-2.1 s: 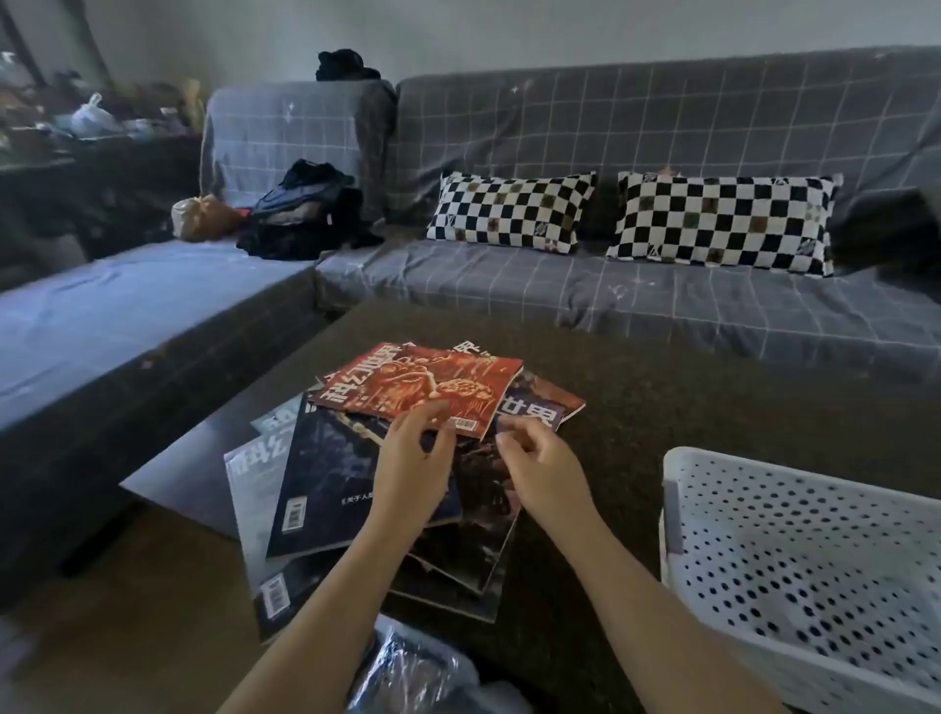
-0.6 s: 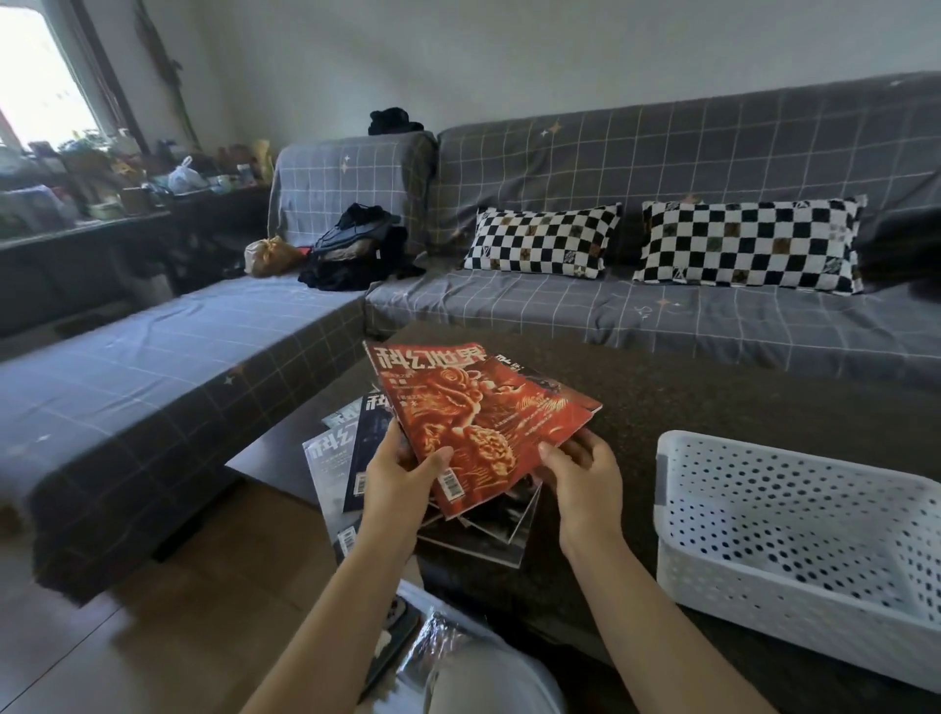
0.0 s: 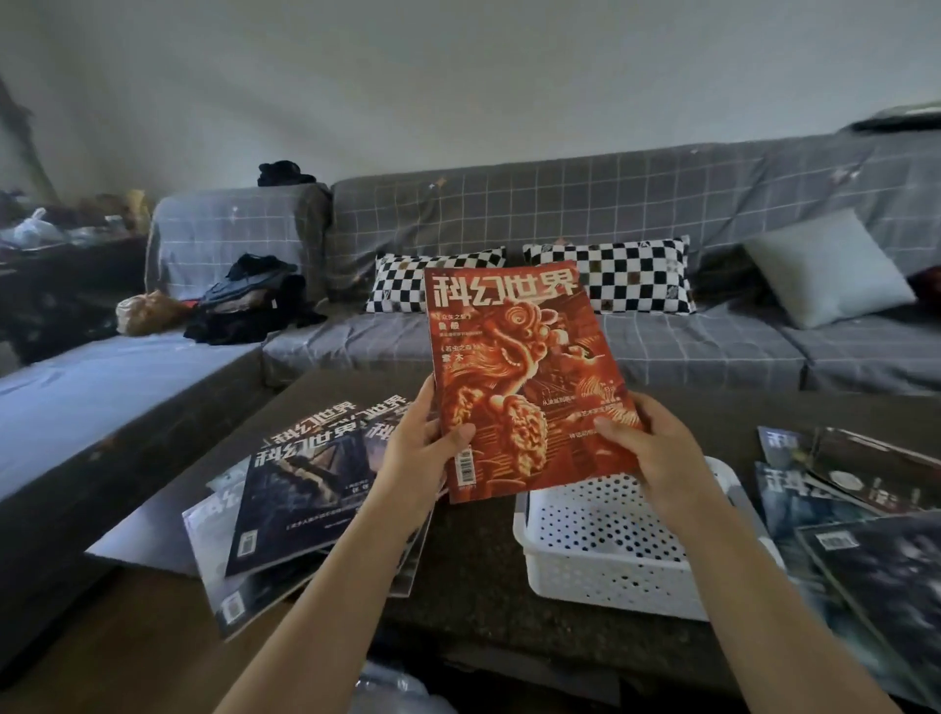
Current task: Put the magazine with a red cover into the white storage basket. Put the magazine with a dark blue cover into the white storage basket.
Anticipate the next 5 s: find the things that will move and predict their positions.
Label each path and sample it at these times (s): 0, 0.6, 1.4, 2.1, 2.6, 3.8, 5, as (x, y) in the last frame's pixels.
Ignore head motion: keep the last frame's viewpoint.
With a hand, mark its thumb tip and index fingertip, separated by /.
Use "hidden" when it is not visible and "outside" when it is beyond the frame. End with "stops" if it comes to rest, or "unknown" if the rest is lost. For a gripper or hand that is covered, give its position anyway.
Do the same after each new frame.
red cover magazine: (526, 380) (641, 445) (627, 434) (617, 424) (614, 436) stops
dark blue cover magazine: (301, 493) (301, 493) (301, 493) (301, 493) (301, 493) (301, 493) (322, 496)
left hand: (473, 427)/(458, 374) (559, 456)/(561, 445) (567, 441)/(556, 437) (554, 412)/(556, 423) (552, 431)/(546, 446) (507, 421)/(510, 422) (294, 510)/(250, 504)
right hand: (592, 421)/(603, 398) (692, 479)/(705, 447) (671, 440)/(689, 425) (668, 423)/(671, 420) (662, 443)/(674, 432) (586, 427)/(588, 420) (363, 497)/(373, 502)

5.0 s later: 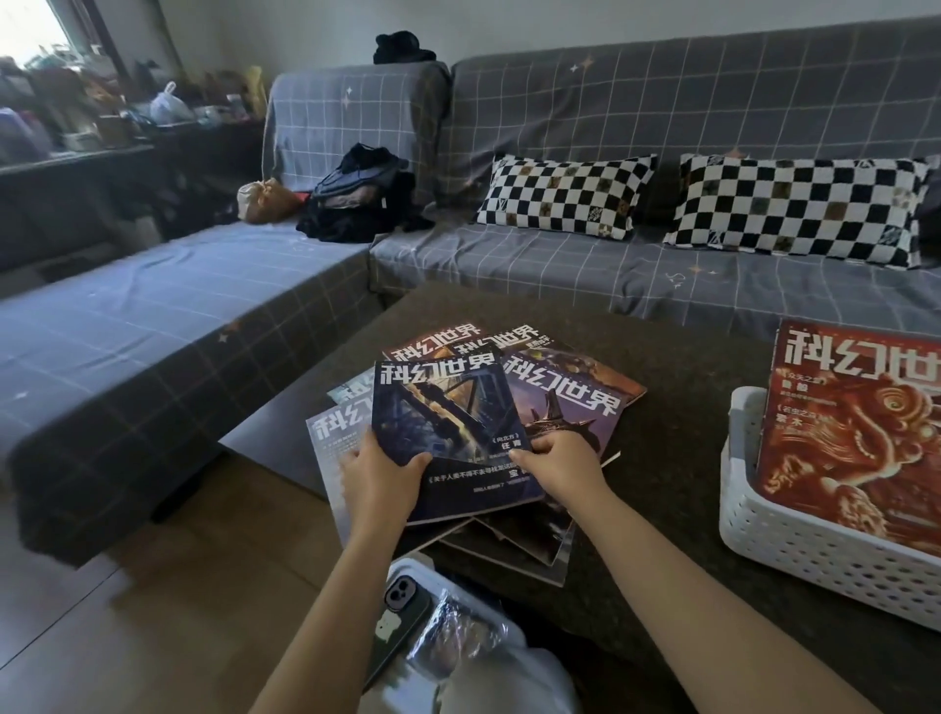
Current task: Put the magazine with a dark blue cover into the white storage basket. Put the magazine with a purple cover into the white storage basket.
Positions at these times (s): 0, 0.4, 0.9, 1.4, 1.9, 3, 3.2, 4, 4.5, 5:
dark blue cover magazine: (448, 430) (519, 435) (843, 397) outside (897, 439) (888, 448) (897, 446) stops
purple cover magazine: (551, 420) (551, 420) (551, 420) (551, 420) (551, 420) (551, 420) (551, 420) (551, 420) (551, 420) (538, 451)
left hand: (429, 448)/(381, 430) (455, 438)/(442, 427) (726, 390)/(719, 372) (828, 386)/(828, 365) (792, 429)/(795, 407) (804, 423)/(794, 412) (813, 424)/(807, 411) (741, 416)/(726, 383) (532, 438)/(544, 432) (507, 432)/(483, 408)
right hand: (508, 450)/(516, 456) (595, 463)/(596, 460) outside outside outside outside outside (861, 431)/(867, 403) (593, 441)/(598, 422) (576, 462)/(620, 434)

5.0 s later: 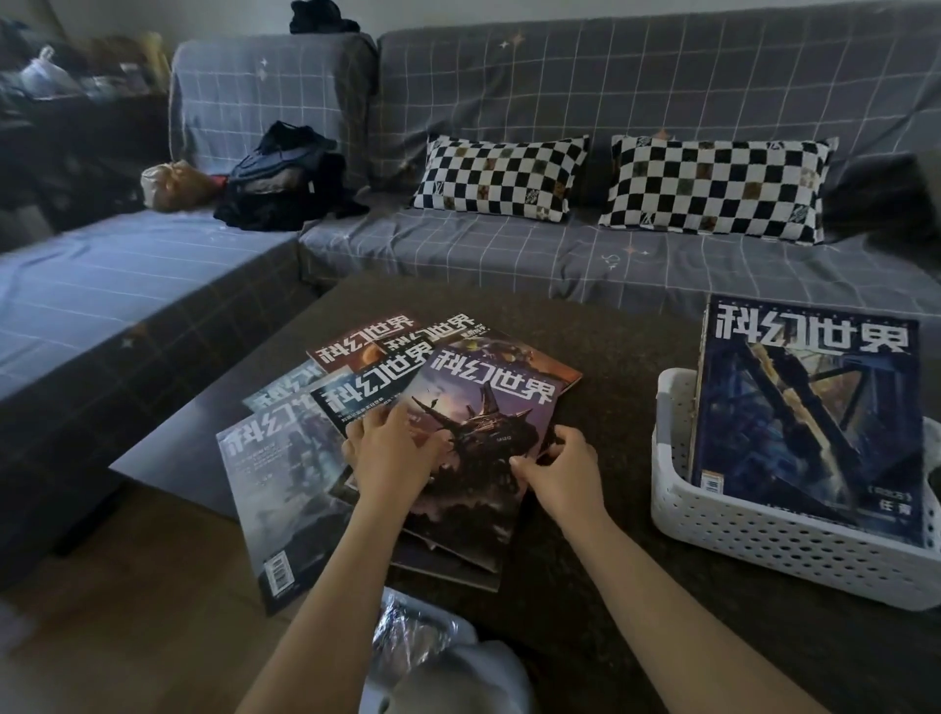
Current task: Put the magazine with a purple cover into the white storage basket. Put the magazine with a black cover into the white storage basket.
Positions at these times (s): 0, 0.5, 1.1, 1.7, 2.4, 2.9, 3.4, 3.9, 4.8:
purple cover magazine: (470, 449) (495, 458) (797, 377) (819, 412) (791, 420) (809, 417) (817, 416) stops
black cover magazine with a teal glow: (365, 390) (365, 390) (365, 390) (365, 390) (365, 390) (365, 390) (365, 390) (428, 429) (465, 404)
left hand: (438, 431)/(413, 407) (431, 428)/(425, 446) (699, 328)/(689, 323) (747, 380)/(735, 388) (716, 386)/(706, 382) (718, 375)/(698, 349) (530, 392)/(538, 382) (431, 450)/(407, 422) (412, 421)/(385, 376)
right hand: (510, 457)/(554, 423) (551, 454)/(577, 427) (913, 347)/(936, 316) (910, 412)/(926, 386) (899, 419)/(910, 404) (870, 415)/(903, 372) (612, 410)/(604, 377) (505, 430)/(510, 406) (558, 425)/(561, 399)

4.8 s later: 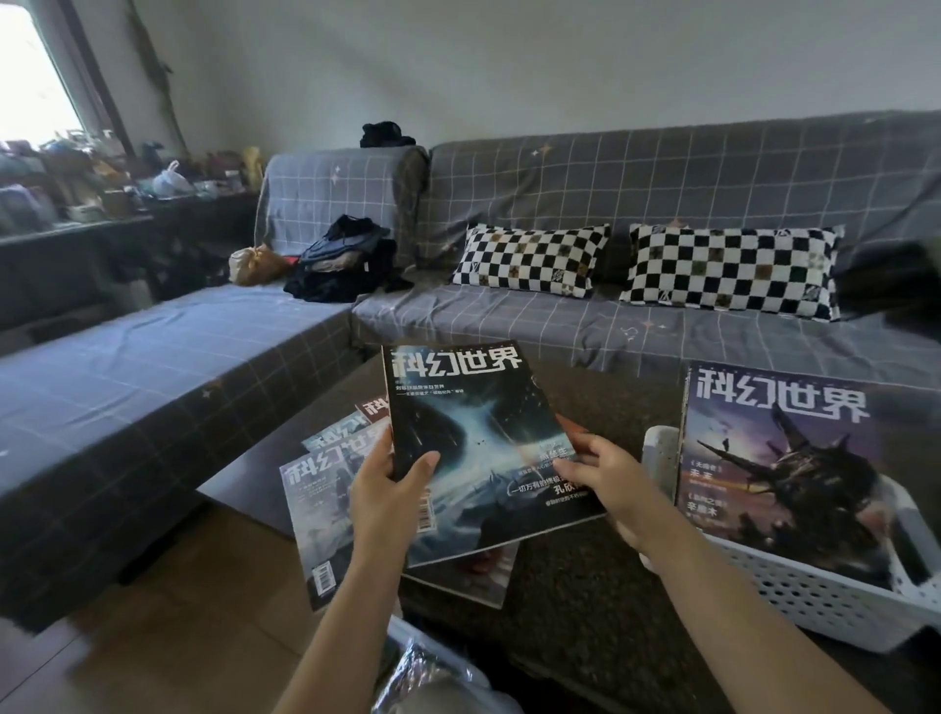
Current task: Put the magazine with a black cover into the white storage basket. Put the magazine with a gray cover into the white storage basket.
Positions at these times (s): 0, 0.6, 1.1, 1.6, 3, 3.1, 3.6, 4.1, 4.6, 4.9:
black cover magazine with a teal glow: (478, 446) (709, 427) (760, 441) (742, 475) (773, 459) stops
gray cover magazine: (324, 515) (324, 515) (324, 515) (324, 515) (324, 515) (324, 515) (367, 501) (365, 505) (492, 409) (648, 392)
left hand: (435, 453)/(417, 419) (669, 429)/(666, 382) (724, 440)/(705, 396) (700, 443)/(673, 414) (526, 454)/(524, 438) (486, 469)/(488, 453) (388, 508)/(369, 496) (354, 522)/(307, 504) (466, 443)/(407, 398) (599, 422)/(561, 387)
right hand: (550, 464)/(554, 444) (812, 440)/(827, 423) (849, 473)/(884, 442) (845, 490)/(860, 483) (573, 451)/(567, 435) (523, 462)/(521, 446) (447, 500)/(455, 485) (432, 512)/(437, 497) (584, 463)/(587, 445) (760, 472)/(772, 451)

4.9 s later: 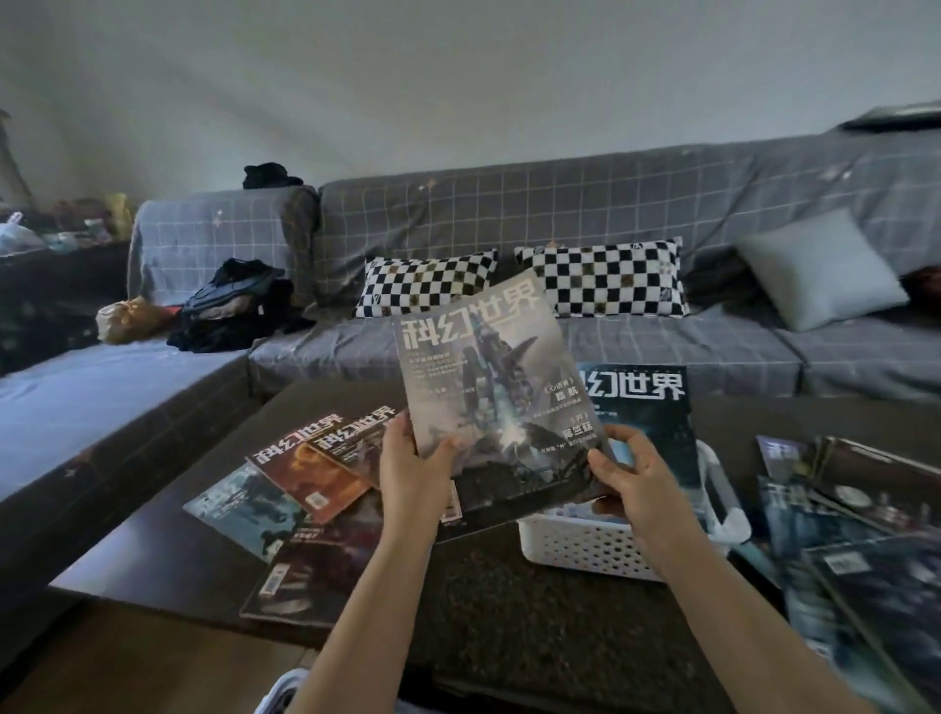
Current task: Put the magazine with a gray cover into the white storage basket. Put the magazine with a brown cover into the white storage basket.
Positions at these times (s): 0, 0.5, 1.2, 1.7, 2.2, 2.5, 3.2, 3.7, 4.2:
gray cover magazine: (497, 400) (604, 394) (616, 442) (615, 453) (615, 447) (616, 429) stops
brown cover magazine with a robot: (365, 442) (365, 442) (365, 442) (365, 442) (365, 442) (365, 442) (386, 454) (398, 457) (388, 443)
left hand: (457, 434)/(423, 407) (562, 415)/(530, 382) (571, 449)/(557, 416) (558, 437)/(551, 440) (571, 439)/(555, 430) (533, 426)/(524, 412) (378, 463)/(365, 462) (379, 463)/(351, 461) (345, 476)/(323, 468)
right hand: (588, 454)/(591, 435) (686, 448)/(693, 417) (669, 451)/(685, 434) (671, 446)/(693, 435) (673, 444)/(693, 430) (592, 429)/(591, 411) (417, 445)/(431, 431) (422, 450)/(453, 443) (420, 442)/(445, 443)

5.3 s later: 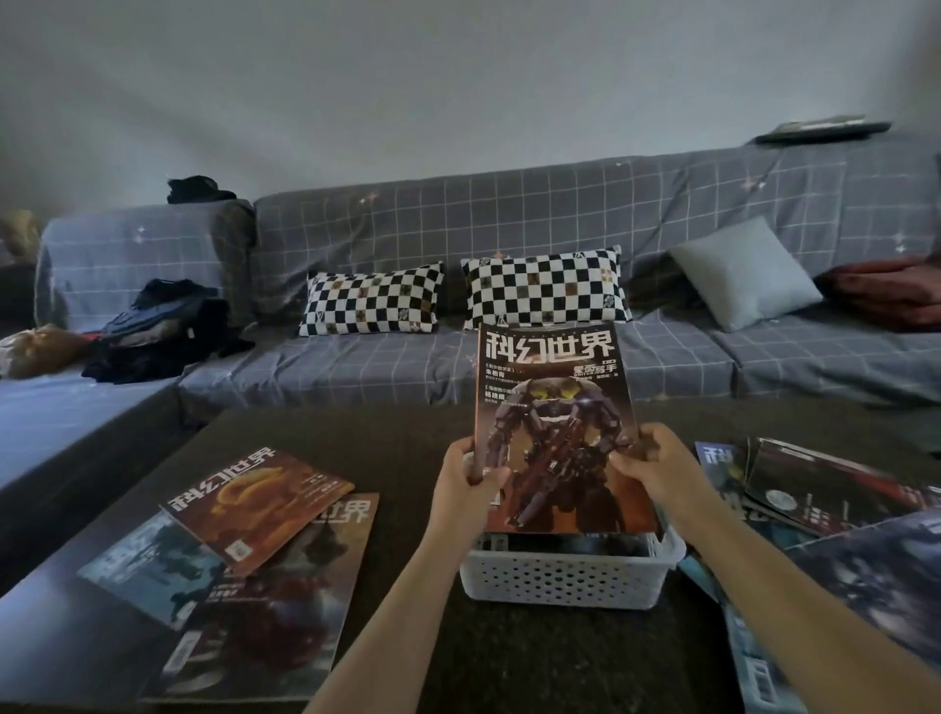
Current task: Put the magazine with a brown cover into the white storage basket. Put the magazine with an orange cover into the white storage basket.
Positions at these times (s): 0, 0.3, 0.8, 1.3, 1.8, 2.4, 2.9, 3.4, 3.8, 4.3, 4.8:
brown cover magazine with a robot: (559, 430) (564, 454) (559, 468) (560, 466) (586, 461) (586, 461) (586, 461) (586, 461) (586, 461) (586, 461) hidden
orange cover magazine with a dragon: (257, 505) (257, 505) (257, 505) (257, 505) (257, 505) (264, 503) (280, 499) (286, 501) (322, 427) (513, 397) (567, 444)
left hand: (501, 465)/(481, 439) (514, 484)/(499, 454) (506, 477)/(495, 454) (501, 470)/(482, 446) (344, 496)/(337, 474) (243, 543)/(228, 540) (246, 525)/(187, 521) (217, 547)/(213, 542) (233, 506)/(228, 495) (439, 456)/(429, 427) (508, 478)/(502, 453)
right hand: (605, 455)/(620, 437) (614, 481)/(624, 463) (610, 486)/(632, 464) (608, 478)/(637, 447) (392, 481)/(394, 463) (309, 504)/(321, 494) (321, 489)/(347, 468) (333, 497)/(344, 486) (379, 461)/(380, 445) (566, 430)/(580, 411) (617, 470)/(628, 441)

